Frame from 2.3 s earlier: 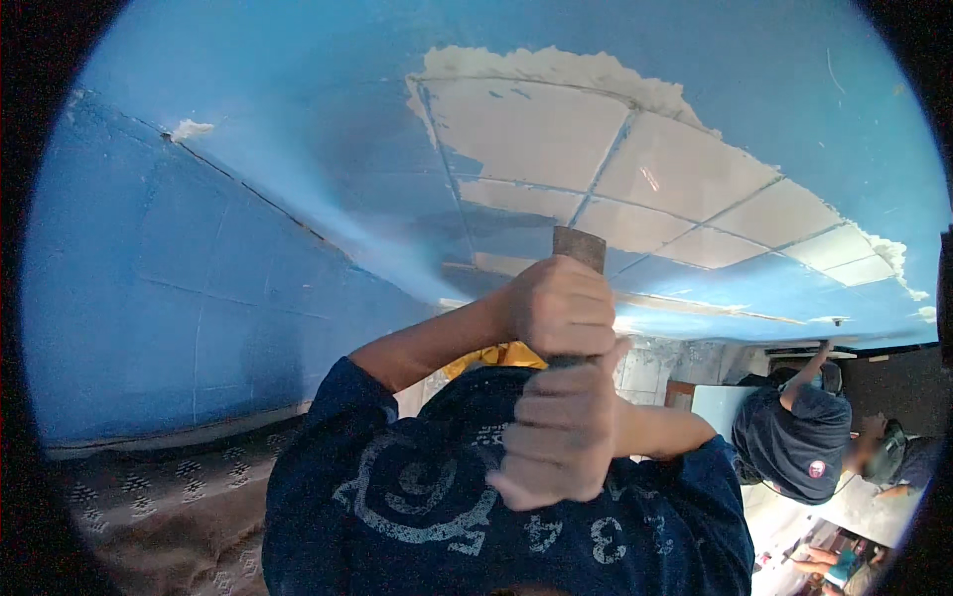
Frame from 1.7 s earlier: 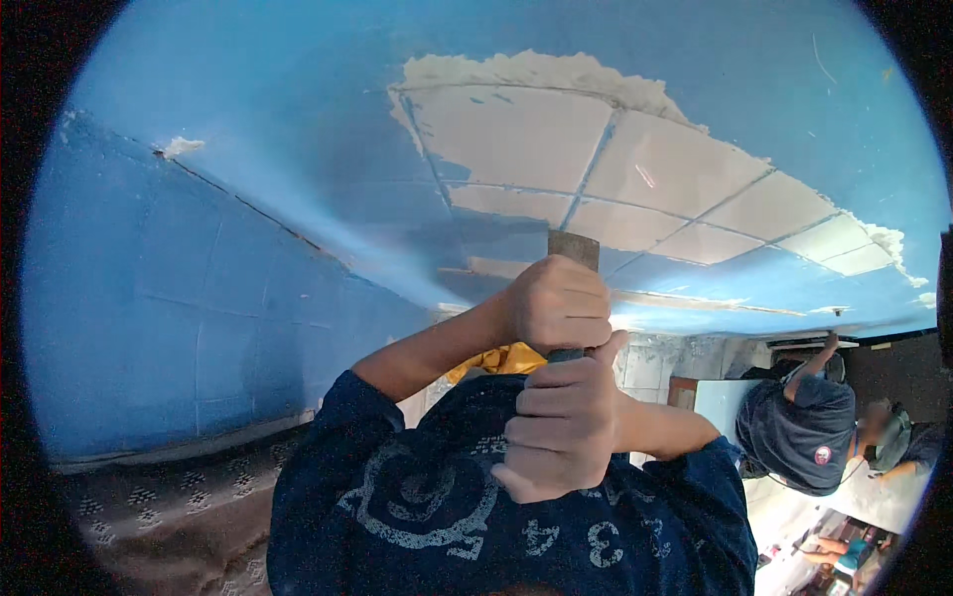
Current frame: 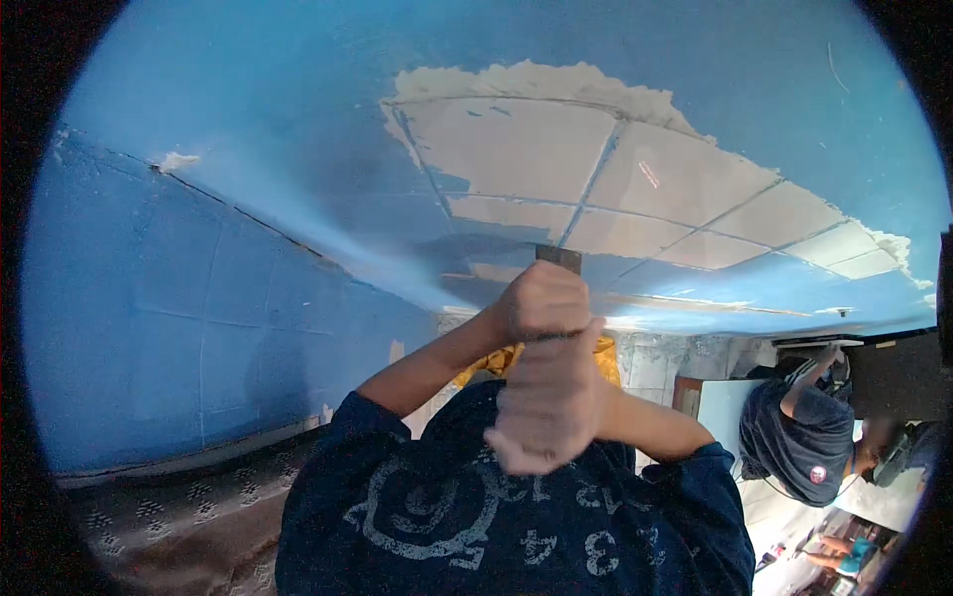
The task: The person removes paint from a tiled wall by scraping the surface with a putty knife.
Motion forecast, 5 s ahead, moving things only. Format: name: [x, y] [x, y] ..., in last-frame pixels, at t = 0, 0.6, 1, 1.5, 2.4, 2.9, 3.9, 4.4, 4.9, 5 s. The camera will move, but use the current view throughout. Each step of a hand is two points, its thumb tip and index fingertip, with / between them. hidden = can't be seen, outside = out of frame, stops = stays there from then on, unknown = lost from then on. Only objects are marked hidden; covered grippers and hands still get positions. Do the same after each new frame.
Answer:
putty knife with grey-green handle: [557, 268] [556, 268] [556, 273] [553, 268] [555, 271] [555, 273] [556, 271] [540, 392] [571, 349] [575, 353]
left hand: [586, 328]/[560, 327] [575, 341]/[566, 326] [569, 335]/[555, 321] [574, 345]/[565, 328] [576, 333]/[565, 318] [571, 330]/[562, 316] [580, 326]/[569, 315] [560, 346]/[551, 336] [561, 358]/[560, 341] [570, 365]/[572, 346]
right hand: [489, 440]/[532, 430] [495, 438]/[528, 430] [485, 467]/[533, 456] [496, 438]/[533, 428] [491, 447]/[537, 439] [497, 424]/[533, 410] [498, 416]/[538, 406] [511, 385]/[535, 392] [578, 347]/[577, 343] [590, 366]/[595, 352]

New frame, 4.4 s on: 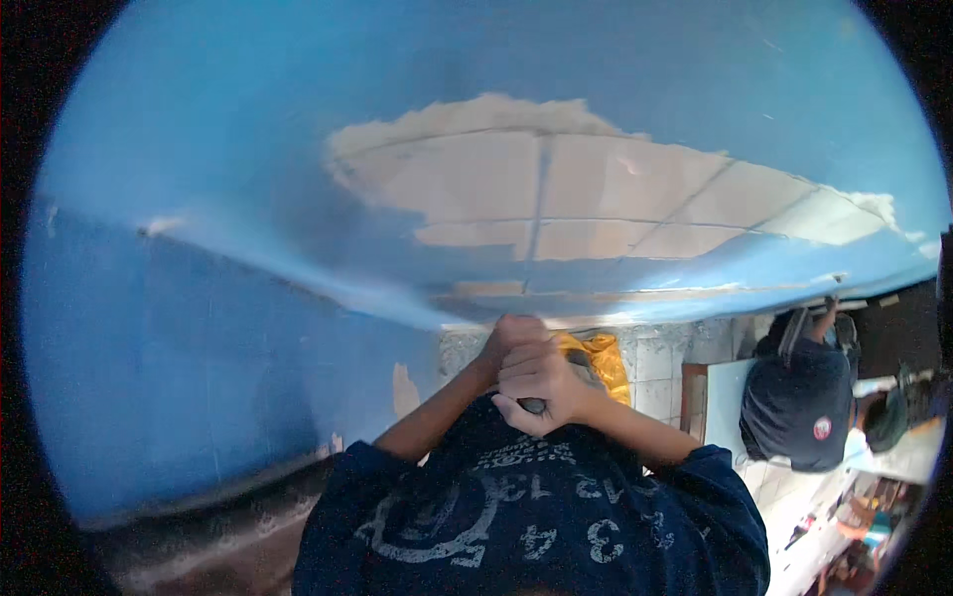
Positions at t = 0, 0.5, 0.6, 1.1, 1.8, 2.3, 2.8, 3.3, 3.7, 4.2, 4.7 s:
putty knife with grey-green handle: [532, 399] [561, 353] [566, 356] [597, 373] [603, 362] [579, 381] [559, 340] [556, 297] [543, 292] [578, 303] [545, 279]
left hand: [549, 351]/[539, 343] [554, 362]/[551, 346] [564, 368]/[564, 350] [598, 387]/[597, 374] [605, 377]/[594, 361] [583, 388]/[590, 375] [531, 346]/[519, 310] [577, 312]/[534, 276] [568, 316]/[531, 280] [594, 325]/[564, 285] [580, 324]/[540, 272]
right hand: [498, 397]/[523, 400] [565, 350]/[564, 347] [581, 368]/[585, 353] [684, 442]/[685, 431] outside [651, 396]/[649, 388] [580, 368]/[561, 316] [592, 351]/[573, 324] [576, 353]/[564, 324] [605, 352]/[602, 318] [582, 345]/[583, 292]

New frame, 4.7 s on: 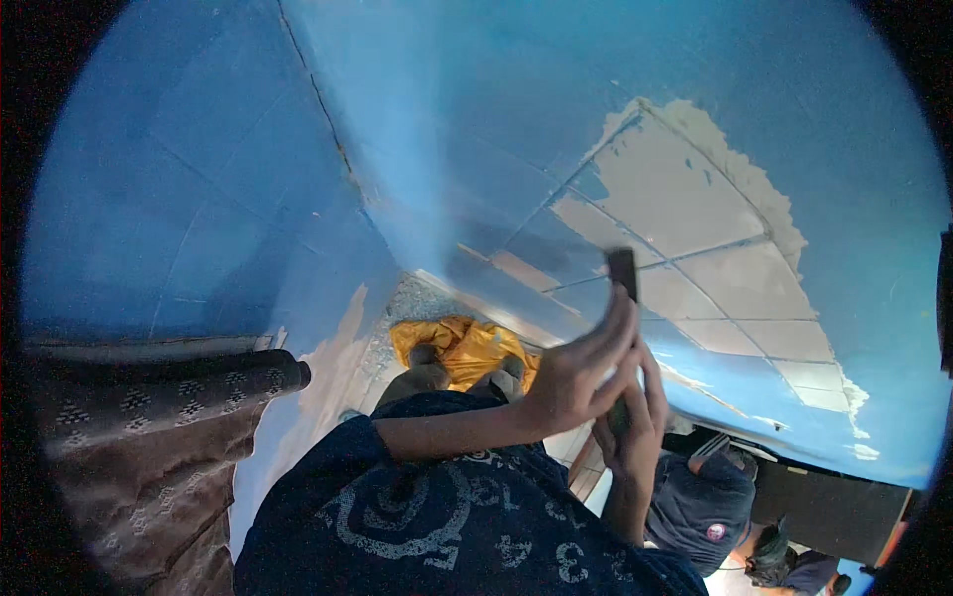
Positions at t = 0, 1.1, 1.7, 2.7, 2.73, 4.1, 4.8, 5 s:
putty knife with grey-green handle: [625, 305] [635, 327] [608, 328] [484, 338] [483, 339] [592, 293] [595, 291] [611, 333]
left hand: [633, 358]/[631, 299] [646, 424]/[633, 326] [614, 419]/[592, 314] [480, 307]/[467, 255] [483, 311]/[470, 257] [610, 326]/[595, 275] [610, 313]/[591, 265] [612, 342]/[602, 294]
right hand: [622, 375]/[646, 333] [622, 384]/[633, 348] [605, 377]/[610, 341] [487, 374]/[492, 327] [489, 374]/[494, 329] [604, 354]/[600, 322] [603, 347]/[599, 314] [605, 372]/[601, 340]

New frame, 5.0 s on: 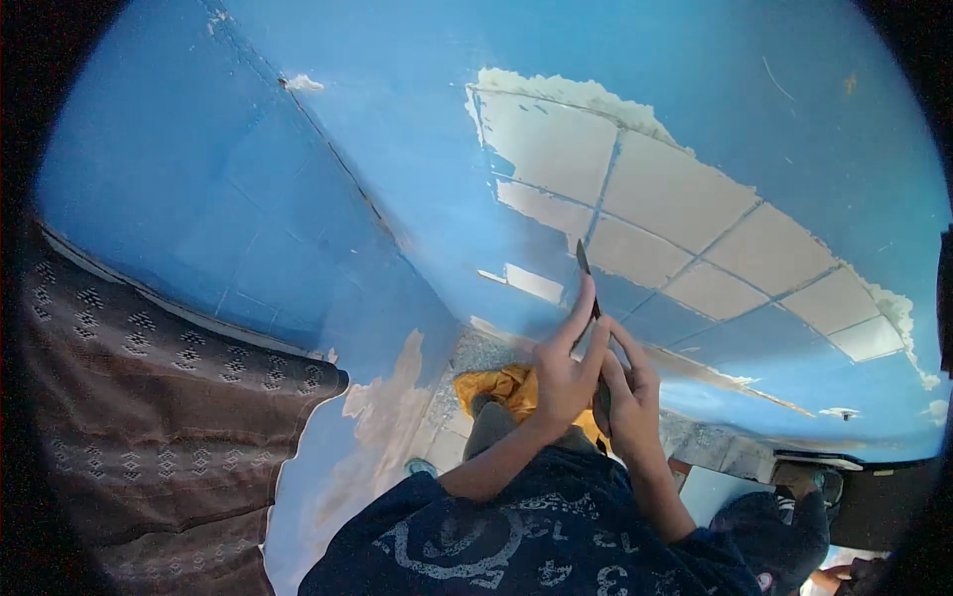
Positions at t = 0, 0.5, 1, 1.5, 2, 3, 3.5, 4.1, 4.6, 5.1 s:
putty knife with grey-green handle: [594, 305] [588, 285] [582, 288] [575, 286] [523, 260] [494, 405] [473, 393] [479, 400] [479, 411] [484, 408]
left hand: [593, 312]/[573, 267] [599, 300]/[578, 261] [583, 303]/[563, 267] [570, 308]/[551, 264] [534, 283]/[514, 247] [486, 376]/[500, 375] [473, 376]/[481, 375] [479, 394]/[486, 388] stops
right hand: [596, 347]/[592, 318] [595, 337]/[595, 308] [595, 332]/[592, 298] [580, 319]/[578, 281] [536, 298]/[535, 266] [487, 446]/[504, 411] [239, 539]/[206, 519] [214, 565]/[186, 548] [215, 578]/[190, 561] [221, 588]/[198, 572]

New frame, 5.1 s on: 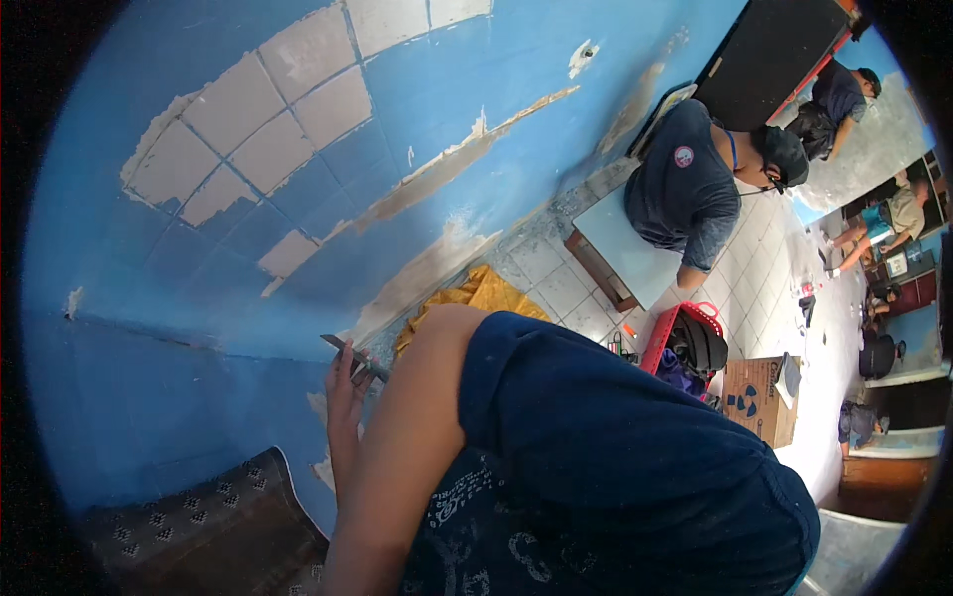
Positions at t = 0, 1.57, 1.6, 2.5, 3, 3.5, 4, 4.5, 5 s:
putty knife with grey-green handle: [362, 359] [344, 280] [337, 271] [277, 215] [285, 207] [262, 226] [264, 221] [253, 237] [263, 225]
left hand: [347, 348]/[351, 342] [336, 278]/[303, 277] [334, 266]/[293, 264] [280, 208]/[246, 213] [282, 193]/[248, 196] [261, 212]/[231, 219] [260, 209]/[223, 213] [251, 226]/[223, 233] [255, 217]/[223, 219]
right hand: outside [375, 307]/[360, 285] [373, 293]/[359, 273] [311, 215]/[302, 213] [318, 208]/[309, 210] [292, 220]/[284, 221] [289, 222]/[279, 222] [283, 228]/[277, 224] [291, 228]/[283, 223]

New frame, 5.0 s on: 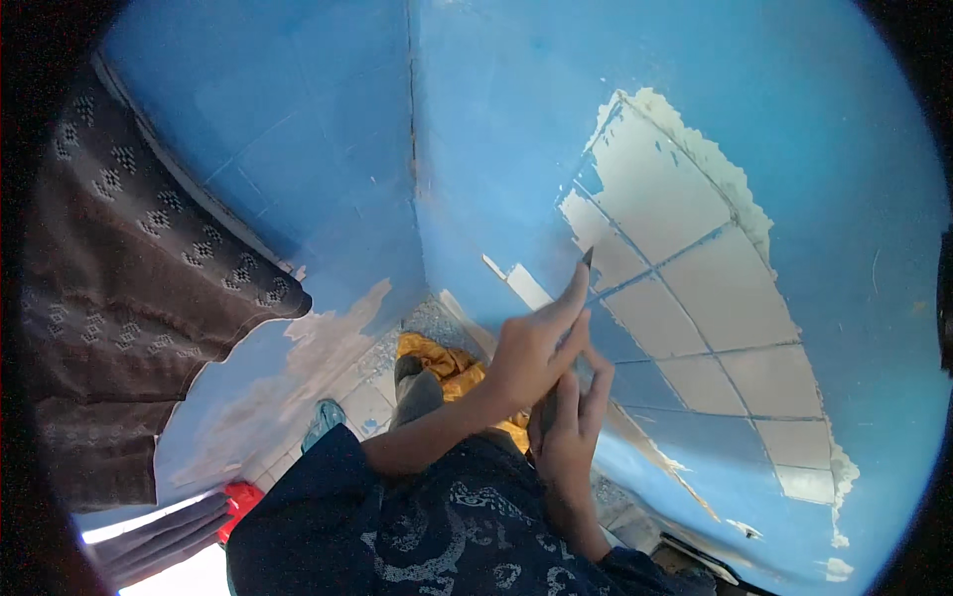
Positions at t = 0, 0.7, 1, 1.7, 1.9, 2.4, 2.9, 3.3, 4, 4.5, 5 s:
putty knife with grey-green handle: [572, 320] [562, 294] [537, 277] [511, 399] [476, 437] [415, 463] [421, 488] [435, 496] [398, 490] [372, 551] [454, 469]
left hand: [583, 311]/[579, 257] [583, 296]/[579, 244] [562, 270]/[555, 222] [478, 332]/[470, 302] [448, 370]/[453, 355] [404, 406]/[417, 403] [407, 420]/[423, 421] [421, 432]/[437, 432] [371, 422]/[391, 426] [412, 503]/[434, 510] [364, 412]/[381, 408]
right hand: [568, 361]/[576, 341] [566, 351]/[570, 325] [550, 338]/[554, 315] [493, 402]/[505, 377] [468, 454]/[482, 421] [403, 498]/[429, 472] [409, 528]/[431, 509] [425, 538]/[445, 519] [392, 537]/[404, 520] [345, 550]/[358, 554] [400, 474]/[407, 471]

